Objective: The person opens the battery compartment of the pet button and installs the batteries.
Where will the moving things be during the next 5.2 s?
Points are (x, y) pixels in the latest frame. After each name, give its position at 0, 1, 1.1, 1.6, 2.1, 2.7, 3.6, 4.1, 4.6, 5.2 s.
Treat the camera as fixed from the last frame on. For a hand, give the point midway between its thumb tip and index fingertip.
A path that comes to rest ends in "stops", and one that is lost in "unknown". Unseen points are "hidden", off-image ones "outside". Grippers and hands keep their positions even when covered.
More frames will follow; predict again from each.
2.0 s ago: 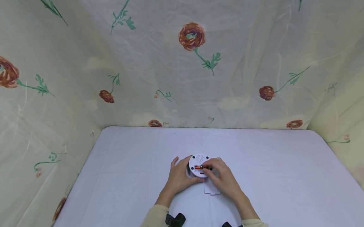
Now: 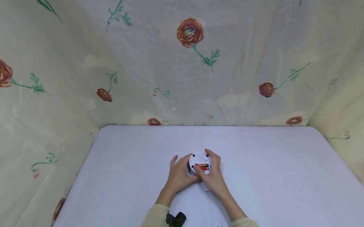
white battery cover: (207, 189) (207, 189) (207, 189) (207, 189) (207, 189) (207, 189) (212, 186) (214, 185) (217, 181) (216, 177)
right hand: (206, 154) (205, 156) (205, 156) (204, 156) (204, 157) (209, 154) (214, 182) (217, 181) (219, 177) (218, 174)

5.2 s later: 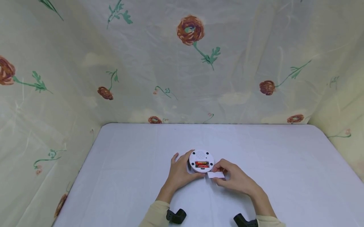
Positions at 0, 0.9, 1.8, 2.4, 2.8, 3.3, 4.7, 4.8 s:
white battery cover: (216, 175) (211, 169) (204, 168) (202, 167) stops
right hand: (218, 172) (214, 167) (207, 166) (205, 166) (205, 165) (206, 163) (208, 158) (209, 156)

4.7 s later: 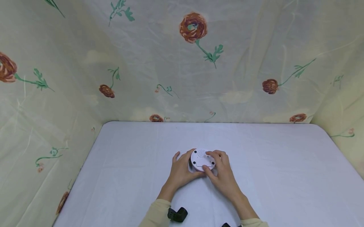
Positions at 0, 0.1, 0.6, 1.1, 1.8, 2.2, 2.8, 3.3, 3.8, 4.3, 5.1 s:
right hand: (210, 157) (211, 155) (211, 155) (210, 155) (217, 156) (213, 159) (213, 159) (214, 159) (214, 158) (215, 157) (210, 161)

